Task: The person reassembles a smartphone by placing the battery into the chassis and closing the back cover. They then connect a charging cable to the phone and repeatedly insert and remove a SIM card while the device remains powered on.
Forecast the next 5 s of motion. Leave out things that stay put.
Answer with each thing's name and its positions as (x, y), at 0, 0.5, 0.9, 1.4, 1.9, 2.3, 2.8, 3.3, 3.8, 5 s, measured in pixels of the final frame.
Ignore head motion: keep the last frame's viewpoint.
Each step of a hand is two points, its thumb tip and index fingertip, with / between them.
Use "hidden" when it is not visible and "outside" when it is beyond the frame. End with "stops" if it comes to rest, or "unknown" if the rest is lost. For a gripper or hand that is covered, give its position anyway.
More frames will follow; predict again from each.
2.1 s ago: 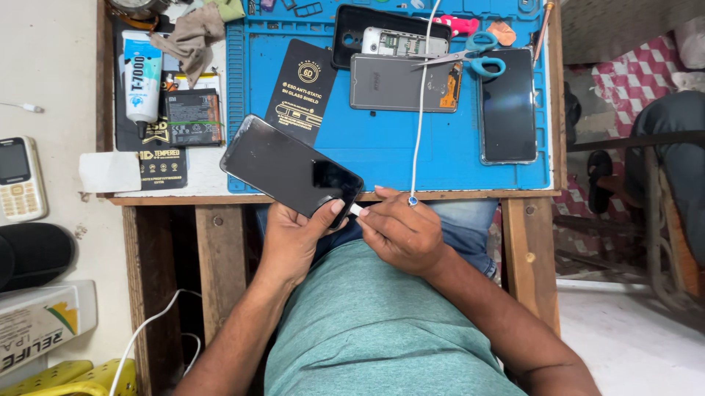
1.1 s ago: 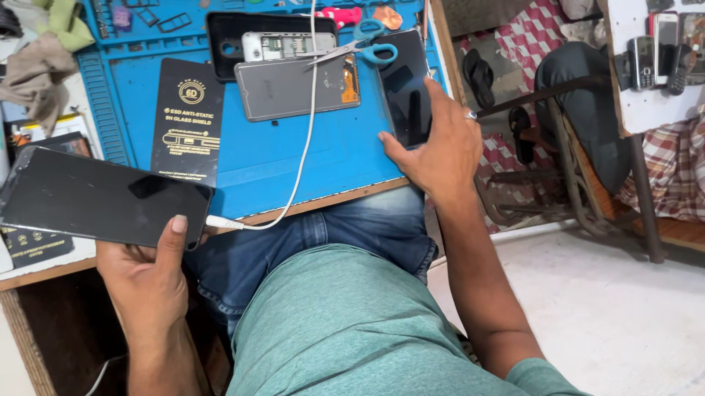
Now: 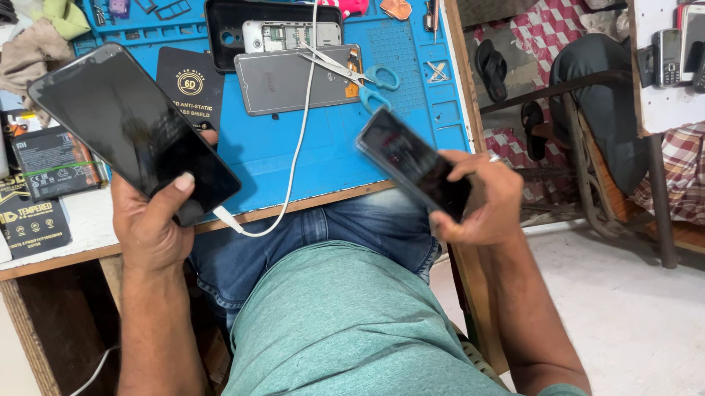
black Mi smartphone: (134, 134) (171, 144) (168, 149) (170, 154) (188, 174) (188, 166) (188, 161) (177, 152) (139, 161) (130, 151)
white charging cable: (294, 165) (289, 165) (286, 168) (282, 170) (283, 170) (281, 162) (276, 161) (277, 157) (248, 138) (288, 162)
smartphone in clear case: (413, 163) (440, 97) (407, 115) (398, 116) (404, 109) stops
white keypad phone: (291, 37) (291, 37) (291, 37) (291, 37) (275, 56) (289, 50) (291, 72) (267, 105) (270, 120) (255, 135)
black phone case: (264, 22) (264, 22) (264, 22) (264, 22) (264, 22) (256, 21) (274, 27) (274, 27) (274, 27) (280, 28)
grey-backed display panel: (300, 79) (300, 79) (300, 79) (300, 79) (300, 79) (300, 79) (263, 105) (256, 92) (233, 139) (264, 141)
left hand: (191, 180)/(176, 139) (193, 194)/(200, 129) (133, 193)/(201, 133) (110, 189)/(200, 136) (148, 198)/(200, 141) (152, 191)/(207, 139) (152, 187)/(211, 133) (138, 183)/(199, 127) (118, 200)/(161, 139) (93, 201)/(156, 140)
right hand: (431, 206)/(455, 172) (435, 144)/(471, 126) (418, 160)/(450, 139) (397, 157)/(428, 117) (321, 104)/(300, 39) (323, 99)/(303, 32) (311, 96)/(290, 52) (303, 123)/(290, 98) (278, 166)/(270, 141) (323, 81)/(324, 45)

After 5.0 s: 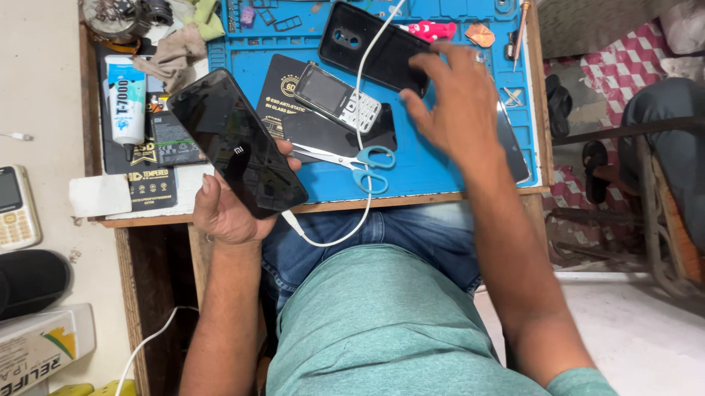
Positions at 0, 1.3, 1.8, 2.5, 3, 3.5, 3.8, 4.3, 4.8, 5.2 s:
black Mi smartphone: (237, 143) (261, 147) (262, 147) (276, 158) (284, 159) (286, 156) (294, 153) (278, 157) stops
white charging cable: (367, 171) (365, 175) (359, 175) (355, 184) (354, 185) (352, 186) (351, 185) (353, 187) (353, 196) (362, 196)
black phone case: (377, 49) (329, 107) stops
black SIM tray: hidden (410, 54) (416, 53) (423, 62) (427, 69) (403, 105) (403, 137) (409, 133) stops
left hand: (203, 181)/(256, 136) (255, 191)/(282, 130) (267, 195)/(293, 136) (281, 196)/(308, 153) (293, 204)/(306, 145) (290, 183)/(307, 143) (302, 185)/(305, 130) (256, 163)/(299, 128) (280, 159)/(288, 120) (288, 157)/(226, 100)
right hand: (406, 100)/(415, 68) (411, 66)/(421, 59) (424, 61)/(431, 56) (431, 53)/(422, 43) (434, 48)/(430, 38) (416, 99)/(412, 86) (410, 126)/(400, 117) (423, 102)/(417, 90) (416, 71)/(420, 66) (423, 110)/(423, 103)

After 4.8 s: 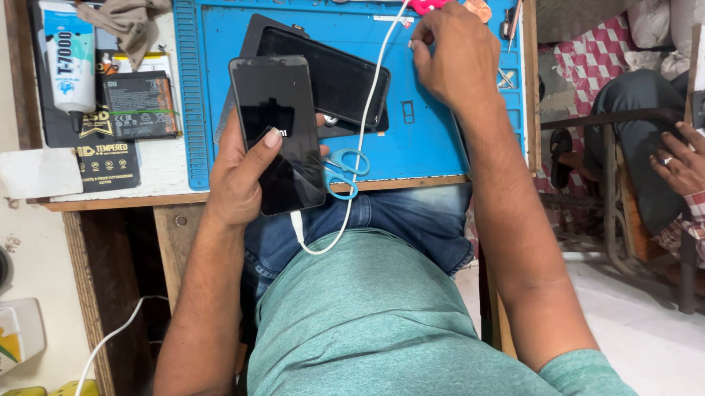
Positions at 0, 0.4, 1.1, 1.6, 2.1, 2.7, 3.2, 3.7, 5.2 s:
black Mi smartphone: (278, 134) (277, 131) (292, 138) (301, 140) (293, 139) (286, 131) (295, 134) (296, 133) (303, 135)
white charging cable: (356, 176) (363, 176) (369, 175) (367, 209) (370, 197) (379, 209) (381, 207) (381, 212) (393, 167)
black SIM tray: (408, 111) (408, 111) (411, 119) (330, 162) (324, 144) (321, 131) (319, 129) (320, 130) (315, 139)
red and white SIM card: (411, 44) hidden hidden hidden hidden (339, 129) (339, 123) (328, 135) (307, 139)
left hand: (278, 131)/(285, 88) (287, 131)/(214, 60) (309, 160)/(305, 150) (331, 170)/(320, 160) (313, 146)/(316, 149) (307, 138)/(316, 138) (308, 136)/(320, 145) (308, 138)/(316, 147) (306, 142)/(306, 158)
right hand: (416, 46)/(422, 41) (425, 88)/(426, 81) (411, 124)/(422, 109) (333, 169)/(335, 155) (349, 143)/(346, 126) (336, 135)/(335, 115) (337, 128)/(338, 111) (332, 138)/(333, 110) (430, 45)/(433, 34)

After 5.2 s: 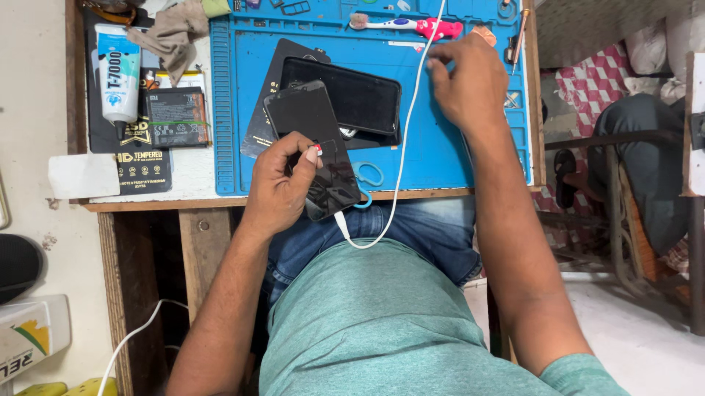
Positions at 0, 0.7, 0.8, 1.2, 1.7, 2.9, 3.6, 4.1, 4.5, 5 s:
black Mi smartphone: (314, 146) (314, 145) (314, 145) (313, 145) (299, 145) (305, 143) (306, 144) (309, 145) stops
white charging cable: (399, 176) (399, 168) (400, 168) (402, 171) (392, 178) (388, 219) (393, 216) (396, 215) stops
black SIM tray: (325, 150) (324, 152) (325, 151) (322, 152) (303, 140) (324, 141) stops
red and white SIM card: (317, 150) (316, 154) (316, 153) (313, 153) (286, 146) (317, 147) stops
red and white SIM card: hidden hidden hidden hidden (454, 55) (330, 137) stops
left hand: (316, 152)/(316, 168) (314, 155)/(314, 170) (313, 154)/(313, 169) (312, 155)/(313, 169) (281, 148)/(287, 162) (317, 149)/(321, 155) (317, 152)/(321, 161) (316, 151)/(320, 161) (322, 151)/(323, 161) (316, 151)/(319, 166)
right hand: (433, 61)/(436, 52) (427, 45)/(427, 42) (429, 42)/(427, 38) (422, 51)/(429, 47) (460, 62)/(466, 56) (332, 141)/(329, 123) (344, 138)/(342, 123) (337, 144)/(338, 114) (329, 138)/(330, 134) (347, 132)/(347, 122)

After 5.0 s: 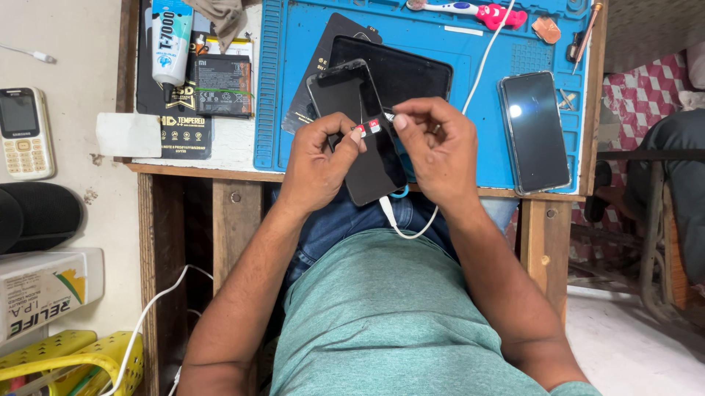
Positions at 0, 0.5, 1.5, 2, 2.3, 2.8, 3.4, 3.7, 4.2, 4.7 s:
black Mi smartphone: (357, 132) (380, 142) (423, 140) (417, 141) (415, 142) (413, 143) (420, 143) (426, 144) (422, 144) (427, 150)
white charging cable: (434, 213) (458, 227) (466, 242) (463, 244) (465, 241) (469, 234) (478, 230) (492, 228) stops
black SIM tray: (370, 128) (383, 139) (368, 121) (369, 124) (367, 125) (366, 130) (370, 130) (376, 135) (377, 133) hidden
red and white SIM card: (360, 131) (374, 142) (361, 125) (363, 127) (362, 128) (360, 132) (363, 131) (370, 136) (376, 133) hidden
red and white SIM card: (374, 125) (388, 137) (373, 117) (374, 121) (372, 123) (371, 127) (375, 128) (381, 133) hidden hidden
left hand: (360, 134)/(359, 151) (371, 143)/(373, 159) (360, 131)/(365, 140) (362, 133)/(367, 142) (361, 133)/(363, 146) (361, 134)/(360, 150) (362, 132)/(366, 147) (367, 139)/(369, 152) (375, 134)/(381, 150) (385, 141)/(387, 151)
right hand: (395, 119)/(395, 109) (409, 148)/(402, 119) (450, 148)/(439, 117) (444, 147)/(435, 118) (442, 152)/(436, 119) (443, 153)/(440, 118) (447, 155)/(446, 118) (456, 156)/(456, 119) (450, 158)/(452, 118) (457, 160)/(452, 123)

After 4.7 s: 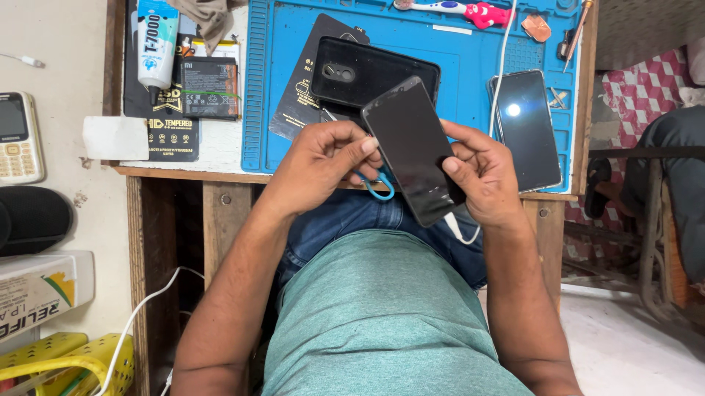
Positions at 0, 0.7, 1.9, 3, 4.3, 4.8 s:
black Mi smartphone: (414, 151) (402, 162) (316, 115) (334, 122) (341, 123) (341, 124)
white charging cable: (477, 231) (458, 237) (432, 175) (433, 175) (407, 209) (406, 209)
blue-handled scissors: (377, 180) (377, 180) (377, 164) (412, 99) (408, 80) (408, 80)
left hand: (371, 143)/(374, 153) (372, 167)/(401, 93) (219, 103)/(339, 83) (251, 97)/(366, 98) (289, 87)/(370, 81) (289, 88)/(367, 80)
right hand: (445, 160)/(440, 124) (435, 162)/(412, 133) (389, 165)/(400, 140) (416, 102)/(424, 79) (384, 156)/(384, 145) (383, 156)/(382, 145)

